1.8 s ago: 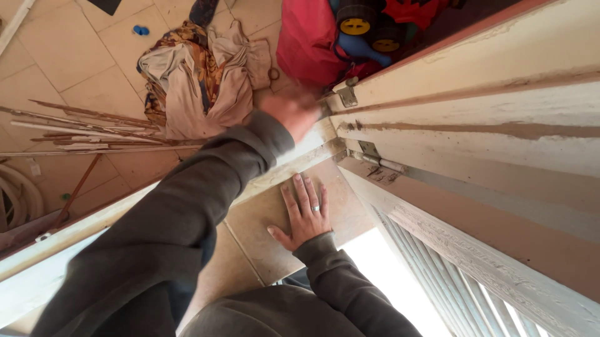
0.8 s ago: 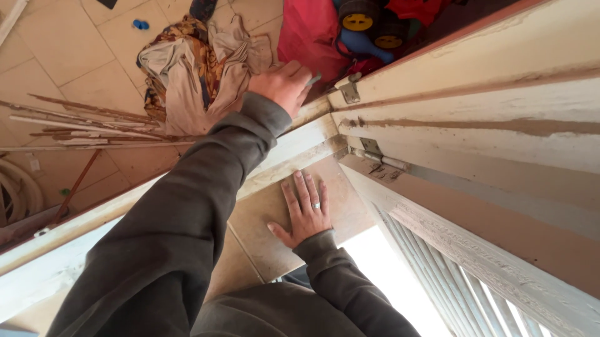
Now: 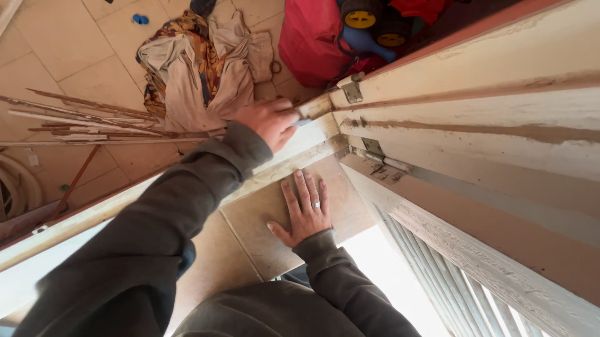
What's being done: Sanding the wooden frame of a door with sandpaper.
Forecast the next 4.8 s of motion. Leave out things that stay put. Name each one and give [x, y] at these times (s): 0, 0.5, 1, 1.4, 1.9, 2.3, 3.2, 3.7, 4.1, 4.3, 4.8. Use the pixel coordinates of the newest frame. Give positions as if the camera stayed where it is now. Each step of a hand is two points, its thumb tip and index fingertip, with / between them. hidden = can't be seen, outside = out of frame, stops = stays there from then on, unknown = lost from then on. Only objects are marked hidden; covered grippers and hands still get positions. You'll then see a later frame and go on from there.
small folded gray sandpaper piece: [301, 120] [322, 102] [317, 95] [304, 113] [302, 99] [307, 103] [272, 126] [228, 130] [289, 106] [251, 124] [194, 146]
left hand: [296, 128]/[295, 120] [313, 113]/[313, 109] [302, 102]/[304, 98] [299, 115]/[293, 110] [307, 115]/[297, 89] [310, 120]/[304, 95] [277, 137]/[268, 126] [244, 143]/[236, 132] [308, 123]/[302, 106] [259, 133]/[255, 111] [210, 162]/[218, 137]
right hand: [267, 224]/[287, 180] [269, 221]/[288, 178] [268, 223]/[287, 180] [270, 222]/[289, 178] [271, 221]/[291, 177] [272, 220]/[293, 176] [274, 219]/[295, 175] [275, 217]/[298, 174] [285, 208]/[308, 169] [287, 218]/[311, 176] [284, 214]/[306, 172]

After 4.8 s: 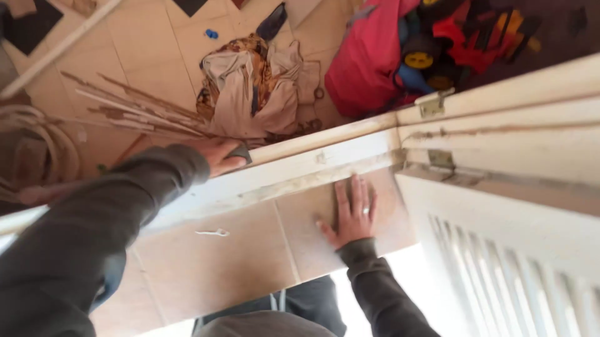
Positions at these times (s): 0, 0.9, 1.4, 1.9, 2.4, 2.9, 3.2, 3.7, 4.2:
small folded gray sandpaper piece: [240, 153] [293, 142] [299, 125] [287, 128] [286, 134] [286, 134] [283, 140] [272, 138] [275, 138]
left hand: [253, 168]/[261, 146] [293, 156]/[288, 133] [303, 133]/[297, 122] [289, 137]/[283, 122] [290, 142]/[285, 128] [286, 152]/[283, 134] [290, 150]/[283, 127] [276, 152]/[270, 125] [287, 149]/[276, 126]
right hand: [316, 223]/[341, 185] [324, 215]/[349, 178] [320, 215]/[346, 177] [322, 214]/[347, 175] [323, 215]/[347, 175] [322, 214]/[347, 172] [323, 215]/[347, 173] [322, 212]/[346, 170] [319, 216]/[340, 173]

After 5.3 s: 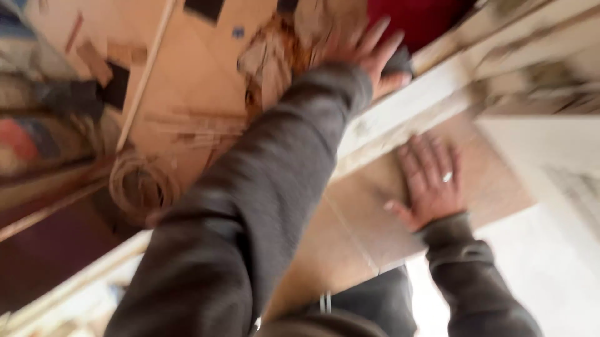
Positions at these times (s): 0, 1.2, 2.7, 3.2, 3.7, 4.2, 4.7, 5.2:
small folded gray sandpaper piece: [397, 64] [313, 122] [343, 102] [349, 88] [404, 46] [403, 40] [367, 66] [335, 89]
left hand: [393, 83]/[380, 37] [319, 128]/[311, 105] [347, 108]/[345, 78] [354, 98]/[345, 63] [412, 59]/[396, 36] [420, 45]/[391, 32] [367, 71]/[364, 56] [354, 90]/[335, 84]
right hand: [380, 198]/[402, 144] [384, 203]/[407, 147] [388, 202]/[411, 145] [385, 202]/[408, 144] [389, 200]/[414, 143] [385, 200]/[412, 143] [388, 200]/[418, 142] [392, 201]/[419, 141]

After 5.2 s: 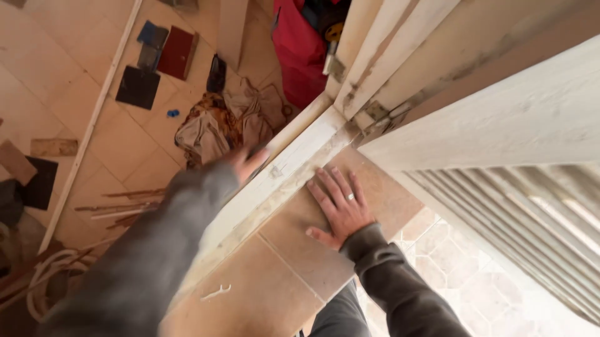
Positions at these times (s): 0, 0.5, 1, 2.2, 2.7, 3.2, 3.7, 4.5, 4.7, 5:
small folded gray sandpaper piece: [257, 152] [264, 149] [279, 136] [273, 149] [288, 126] [287, 116] [239, 169] [209, 191] [168, 231] [207, 190]
left hand: [267, 150]/[261, 147] [275, 148]/[271, 144] [289, 134]/[275, 135] [279, 153]/[263, 134] [302, 129]/[280, 106] [298, 120]/[283, 103] [251, 174]/[244, 151] [208, 205]/[206, 178] [165, 241]/[166, 223] [203, 200]/[204, 183]
right hand: [306, 232]/[314, 180] [305, 233]/[313, 182] [304, 233]/[311, 183] [311, 227]/[318, 176] [310, 231]/[316, 179] [310, 226]/[316, 175] [303, 217]/[316, 170] [309, 219]/[322, 170] [313, 221]/[325, 173] [308, 215]/[320, 165]

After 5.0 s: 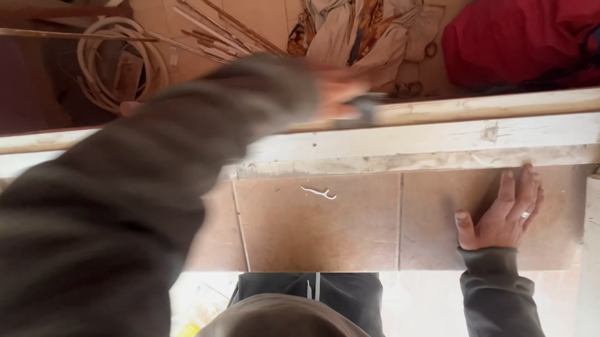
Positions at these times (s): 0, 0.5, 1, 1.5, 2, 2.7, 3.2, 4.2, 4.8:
small folded gray sandpaper piece: [363, 110] [371, 109] [380, 93] [281, 174] [296, 145] [320, 103] [335, 103] stops
left hand: [358, 119]/[359, 99] [365, 123]/[372, 105] [396, 112]/[387, 94] [277, 172]/[274, 153] [307, 156]/[292, 149] [226, 201]/[201, 201] [238, 201]/[208, 196] [255, 197]/[218, 193] [254, 202]/[217, 197]
right hand: [460, 212]/[511, 173] [464, 221]/[506, 183] [440, 192]/[468, 150] [308, 180]/[292, 180] [298, 120]/[290, 112] [322, 113]/[308, 104] [326, 113]/[317, 93] [321, 110]/[331, 96] [325, 116]/[335, 99]

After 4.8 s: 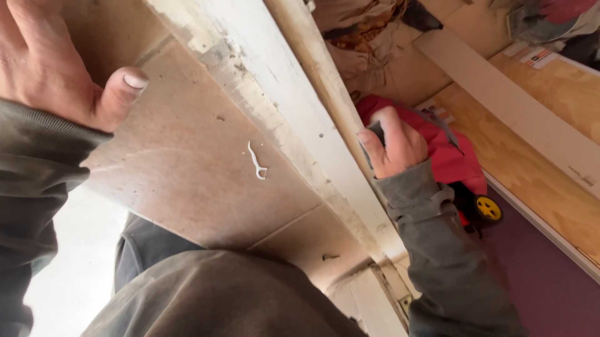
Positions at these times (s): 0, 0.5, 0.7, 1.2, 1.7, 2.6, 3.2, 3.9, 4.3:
small folded gray sandpaper piece: [373, 139] [357, 119] [367, 127] [354, 121] [351, 85] [367, 130] [340, 83] [318, 69] [343, 111]
left hand: [139, 88]/outside [124, 81]/outside [110, 75]/outside [125, 72]/outside [117, 77]/outside [117, 66]/outside [111, 67]/outside [95, 61]/outside [103, 55]/outside
right hand: [361, 134]/[375, 126] [355, 114]/[369, 88] [361, 121]/[375, 101] [353, 116]/[365, 91] [342, 84]/[358, 74] [360, 130]/[373, 118] [337, 89]/[350, 74] [300, 65]/[322, 44] [335, 112]/[346, 92]

